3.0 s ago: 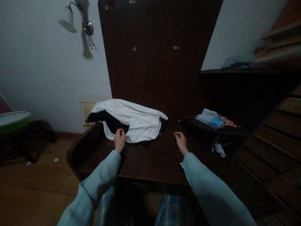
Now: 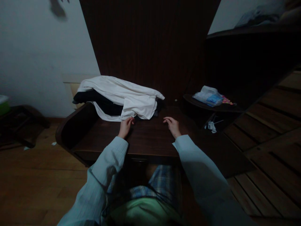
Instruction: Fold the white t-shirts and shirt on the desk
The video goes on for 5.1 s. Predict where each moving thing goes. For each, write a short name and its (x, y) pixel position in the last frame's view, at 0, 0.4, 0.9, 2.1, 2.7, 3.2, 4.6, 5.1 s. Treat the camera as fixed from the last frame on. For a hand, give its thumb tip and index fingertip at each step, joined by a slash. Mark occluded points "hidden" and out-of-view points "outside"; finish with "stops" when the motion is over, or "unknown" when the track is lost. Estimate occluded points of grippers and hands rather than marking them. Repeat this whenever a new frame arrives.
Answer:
left hand: (132, 120)/(135, 119) (132, 115)/(138, 120) (125, 113)/(137, 115) (128, 115)/(135, 114) (133, 118)/(137, 118) (144, 134)/(142, 125) (145, 134)/(142, 126) unknown
right hand: (166, 118)/(164, 119) (167, 116)/(161, 119) (172, 114)/(162, 116) (170, 116)/(170, 118) (168, 116)/(163, 117) (148, 137)/(148, 126) unknown

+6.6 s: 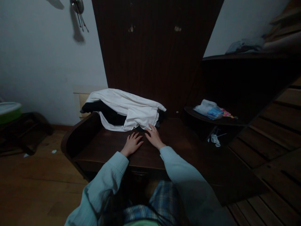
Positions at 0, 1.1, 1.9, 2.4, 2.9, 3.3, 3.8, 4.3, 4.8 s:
white t-shirt: (130, 105) (131, 109) (133, 131) (145, 129) (148, 134) (146, 144) (144, 144) (146, 149) (145, 145)
left hand: (142, 142)/(143, 137) (134, 134)/(136, 129) (148, 134)/(143, 122) (123, 114)/(123, 115) (82, 111)/(84, 111) (131, 123)/(129, 125) (139, 135)/(140, 135) (143, 142)/(139, 140) (139, 131)/(136, 130)
right hand: (145, 134)/(144, 130) (153, 130)/(154, 129) (162, 125)/(157, 125) (180, 123)/(176, 124) unknown

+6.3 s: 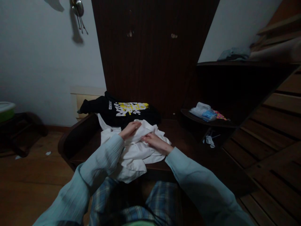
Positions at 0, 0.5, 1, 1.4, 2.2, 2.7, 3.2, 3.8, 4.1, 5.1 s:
white t-shirt: (136, 148) (138, 145) (153, 149) (150, 144) (148, 141) (148, 147) (150, 146) (151, 146) (152, 145) (152, 158)
left hand: (141, 124)/(142, 126) (132, 122)/(132, 118) (122, 120)/(124, 112) (117, 120)/(116, 119) (115, 116)/(112, 118) (116, 122)/(113, 123) (127, 124)/(126, 125) (134, 137)/(134, 137) (128, 132)/(132, 128) (121, 137)/(120, 136)
right hand: (141, 137)/(142, 139) (157, 127)/(155, 126) (176, 126)/(172, 120) (188, 118)/(186, 116) (180, 118)/(179, 120) (176, 127)/(176, 127) (173, 125)/(173, 122) (174, 145)/(175, 149) (177, 138)/(177, 141) (186, 137)/(186, 137)

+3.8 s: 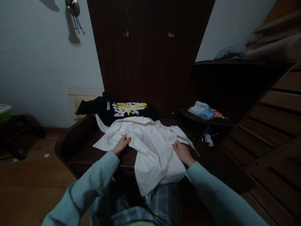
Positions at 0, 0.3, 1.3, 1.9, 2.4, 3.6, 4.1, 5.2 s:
white t-shirt: (150, 146) (150, 145) (151, 158) stops
left hand: (132, 137)/(133, 137) (126, 132)/(131, 128) (120, 137)/(119, 136) (132, 142)/(131, 141) (138, 136)/(135, 140) (137, 138)/(140, 131) (135, 136)/(138, 132) (137, 128)/(140, 120)
right hand: (173, 145)/(174, 148) (176, 137)/(176, 141) (185, 136)/(184, 136) (167, 141)/(165, 136) (165, 129)/(163, 129) (162, 129)/(162, 126) (164, 127)/(163, 126) (139, 137)/(136, 133)

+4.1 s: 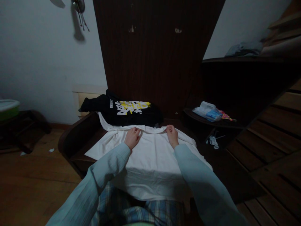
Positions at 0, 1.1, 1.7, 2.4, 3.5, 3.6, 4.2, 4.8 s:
left hand: (138, 136)/(141, 131) (140, 127)/(143, 120) (143, 137)/(140, 135) (113, 124)/(111, 127) (129, 139)/(127, 138) (130, 137)/(126, 139) (125, 133)/(122, 135) (120, 140)/(117, 138)
right hand: (168, 127)/(166, 126) (141, 137)/(138, 132) (145, 127)/(145, 129) (151, 116)/(151, 115) (150, 123)/(153, 124) (150, 124)/(152, 127) (135, 139)/(133, 136) (138, 130)/(137, 126)

